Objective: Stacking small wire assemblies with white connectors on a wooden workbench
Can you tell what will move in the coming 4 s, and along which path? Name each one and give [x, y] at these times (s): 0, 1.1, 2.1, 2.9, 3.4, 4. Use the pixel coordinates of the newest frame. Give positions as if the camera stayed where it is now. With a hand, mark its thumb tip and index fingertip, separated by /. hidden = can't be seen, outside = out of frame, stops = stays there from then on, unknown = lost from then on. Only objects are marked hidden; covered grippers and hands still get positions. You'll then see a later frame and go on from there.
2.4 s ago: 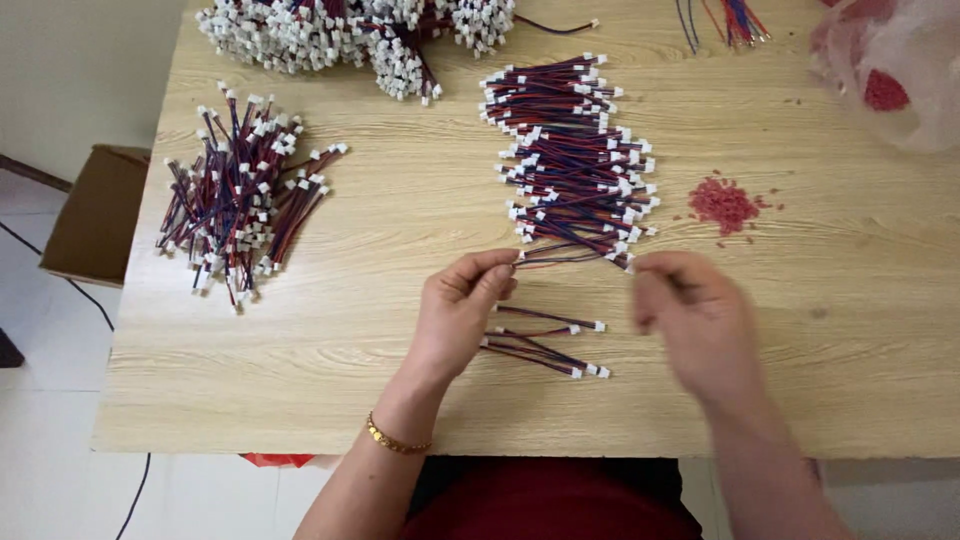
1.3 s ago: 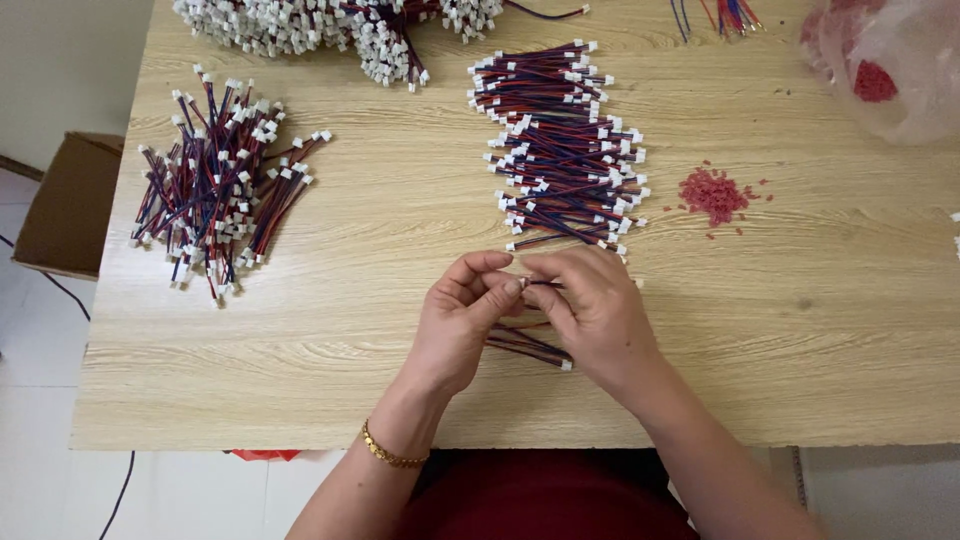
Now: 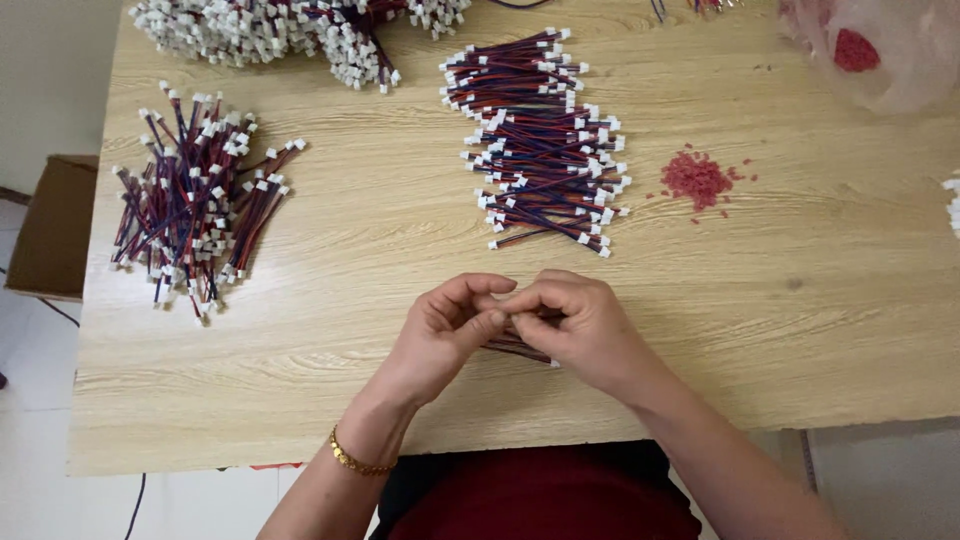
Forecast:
red-blue wire with white connectors: hidden [532, 212] [511, 271] [525, 296] [532, 304] hidden
left hand: [510, 318]/[512, 285] [489, 206]/[490, 196] [480, 265]/[487, 256] [499, 292]/[492, 257] [504, 296]/[498, 252] [501, 311]/[499, 284]
right hand: [515, 321]/[505, 313] [662, 246]/[672, 248] [512, 289]/[511, 275] [511, 298]/[506, 288] [520, 306]/[511, 301] [502, 314]/[493, 307]

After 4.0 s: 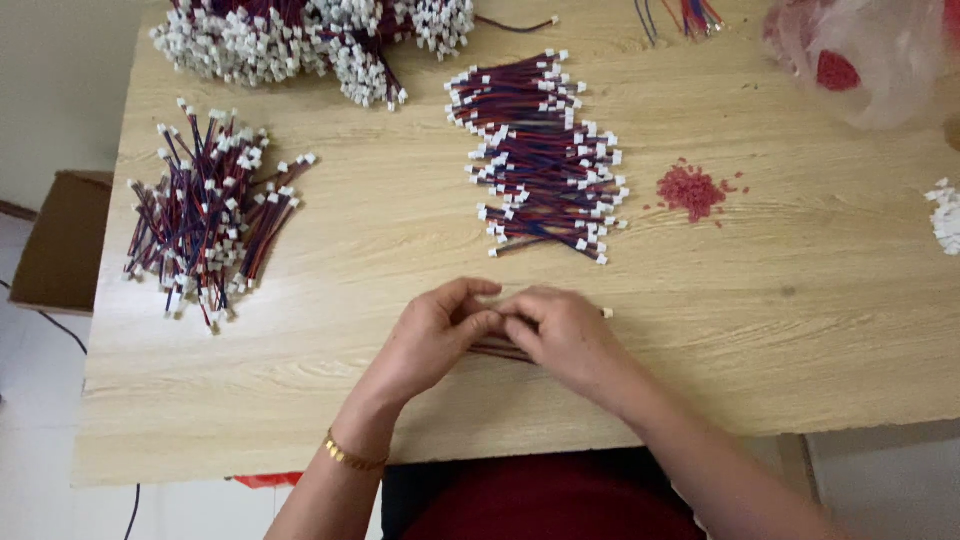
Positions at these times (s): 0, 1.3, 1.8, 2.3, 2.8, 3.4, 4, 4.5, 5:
red-blue wire with white connectors: hidden [520, 232] [513, 234] [516, 247] [527, 256] [542, 283] [549, 391] stops
left hand: [505, 316]/[503, 291] [472, 233]/[475, 222] [480, 232]/[490, 227] [490, 244]/[478, 217] [489, 255]/[481, 227] [501, 282]/[493, 244] [465, 314]/[469, 302] [470, 269]/[471, 260] [461, 270]/[458, 258]
right hand: [507, 319]/[498, 312] [689, 247]/[691, 240] [538, 261]/[538, 245] [496, 248]/[488, 238] [498, 258]/[496, 245] [514, 291]/[504, 283] [551, 360]/[531, 349] [715, 251]/[714, 238] [645, 212]/[651, 212]

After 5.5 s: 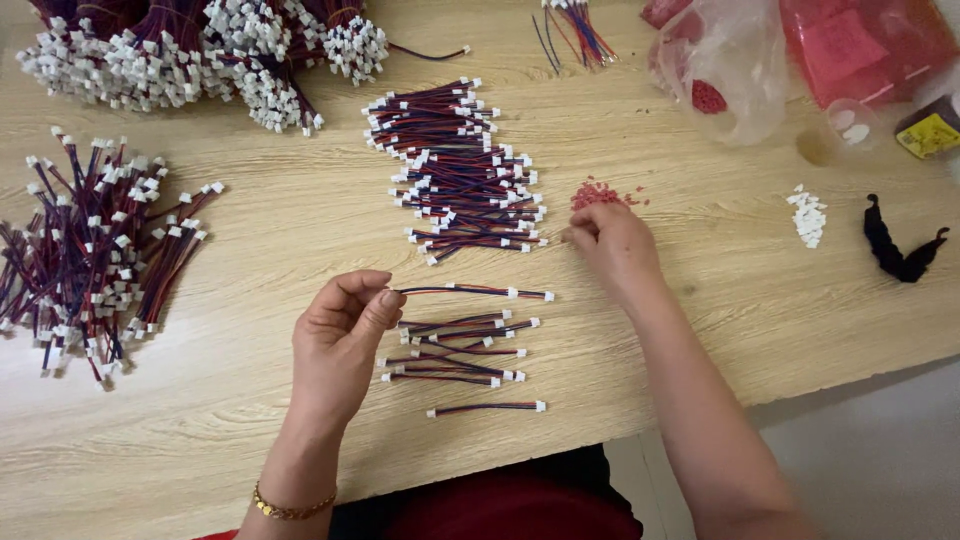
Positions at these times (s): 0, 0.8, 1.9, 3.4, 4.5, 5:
red-blue wire with white connectors: [453, 288] [457, 291] [440, 304] [473, 326] [477, 345] [467, 374]
left hand: [392, 295]/[388, 281] [399, 295]/[400, 283] [410, 303]/[402, 282] [439, 317]/[429, 286] [440, 344]/[432, 304] [427, 374]/[430, 343]
right hand: [569, 237]/[572, 227] [541, 264]/[540, 259] [442, 311]/[434, 299] [450, 325]/[445, 323] [455, 350]/[449, 343] [439, 373]/[427, 368]

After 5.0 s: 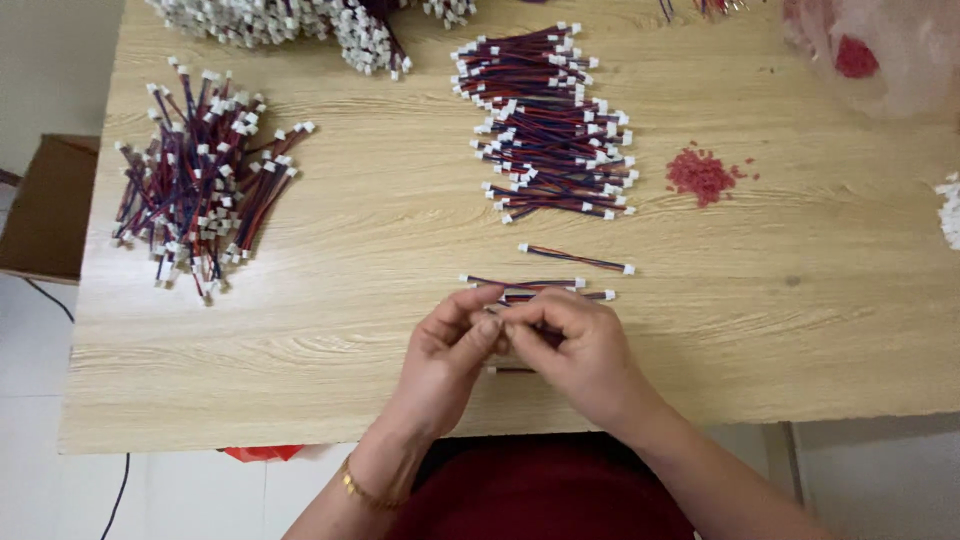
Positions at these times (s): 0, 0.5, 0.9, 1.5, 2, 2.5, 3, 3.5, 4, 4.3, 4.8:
red-blue wire with white connectors: [540, 332] [534, 309] [532, 318] [534, 319] [536, 319] [541, 318] [542, 317] [541, 332] [522, 355] stops
left hand: [496, 326]/[501, 297] [491, 304]/[493, 278] [490, 312]/[488, 284] [496, 312]/[492, 284] [503, 308]/[497, 281] [502, 312]/[499, 285] [495, 310]/[492, 283] [499, 331]/[503, 307] [482, 324]/[488, 317] [525, 258]/[532, 234] [526, 241]/[528, 234]
right hand: [511, 326]/[500, 319] [510, 316]/[499, 298] [510, 320]/[488, 311] [514, 318]/[487, 309] [520, 316]/[494, 305] [516, 321]/[496, 313] [511, 315]/[493, 308] [509, 333]/[492, 333] [686, 213]/[686, 199] [677, 188]/[680, 180] [675, 192]/[678, 190]

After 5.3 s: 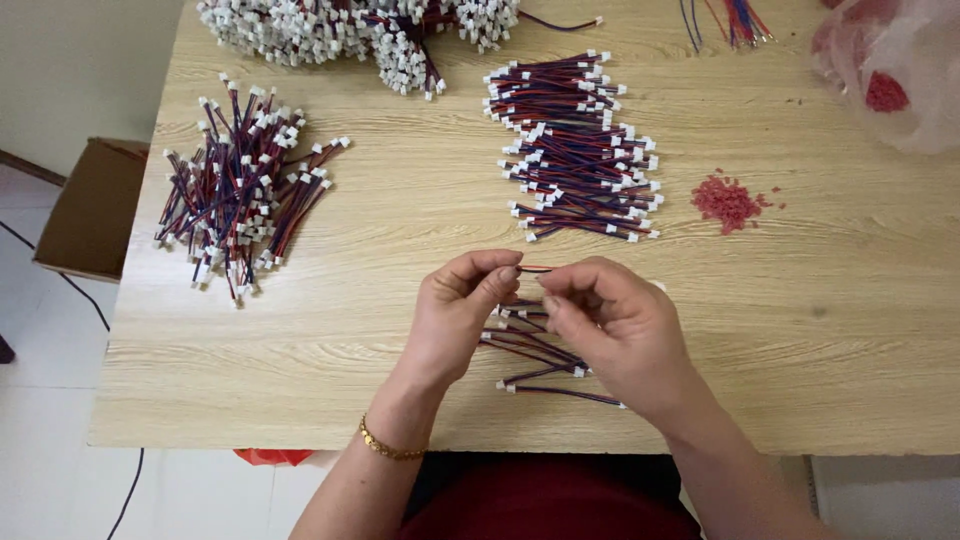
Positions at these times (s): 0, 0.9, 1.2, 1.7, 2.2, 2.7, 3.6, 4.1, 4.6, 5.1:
red-blue wire with white connectors: [547, 270] [551, 289] [552, 296] [558, 298] [558, 305] [583, 325] [562, 401] [560, 412] stops
red-blue wire with white connectors: [558, 299] [558, 299] [558, 299] [558, 299] [558, 299] [558, 299] [558, 299] [538, 305] [539, 272] [517, 222]
left hand: [512, 271]/[514, 258] [512, 286]/[507, 278] [512, 282]/[510, 273] [515, 288]/[508, 265] [517, 292]/[511, 268] [543, 321]/[542, 297] [504, 390]/[505, 384] [481, 299]/[485, 277] [478, 285]/[484, 279] [465, 270]/[470, 255]
right hand: [550, 304]/[550, 284] [532, 288]/[526, 277] [531, 293]/[523, 285] [532, 298]/[531, 284] [535, 303]/[527, 293] [568, 322]/[556, 313] [726, 230]/[728, 229] [724, 227]/[734, 231] [748, 225]/[747, 229] [760, 247]/[760, 233]

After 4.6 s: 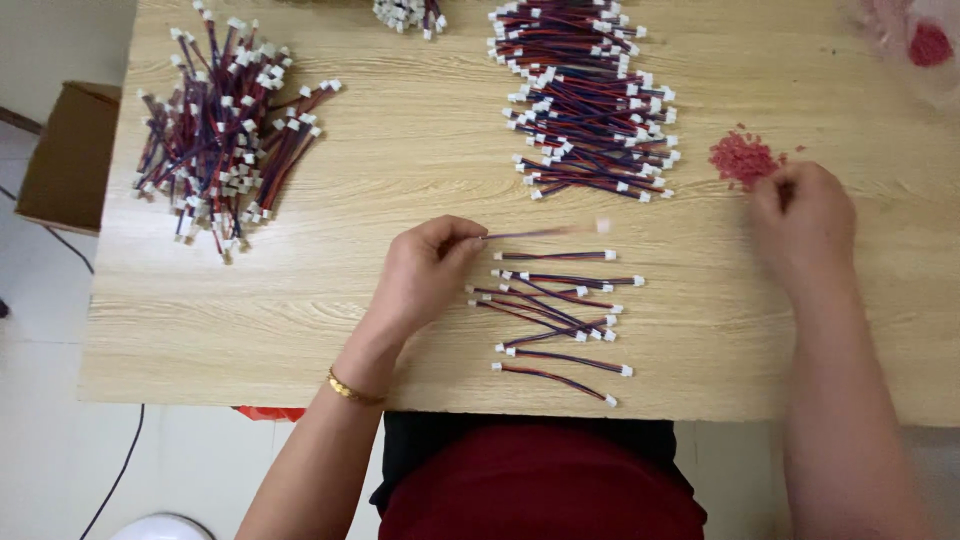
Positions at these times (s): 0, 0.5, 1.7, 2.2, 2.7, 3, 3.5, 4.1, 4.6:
red-blue wire with white connectors: [543, 231] [521, 175] [557, 212] [575, 220] [566, 251] [551, 254] [569, 271] [570, 279] [554, 353]
left hand: [477, 244]/[483, 238] [463, 227]/[469, 211] [480, 237]/[489, 222] [504, 249]/[506, 233] [506, 252]/[508, 234] [511, 255]/[503, 224] [520, 266]/[514, 232] [515, 270]/[510, 234] [508, 352]/[506, 306]
right hand: [768, 186]/[766, 191] [779, 210]/[781, 196] [733, 206]/[740, 203] [558, 277]/[543, 263] [538, 278]/[534, 256] [534, 263]/[526, 252] [541, 278]/[542, 266] [544, 284]/[533, 275] [524, 348]/[509, 346]

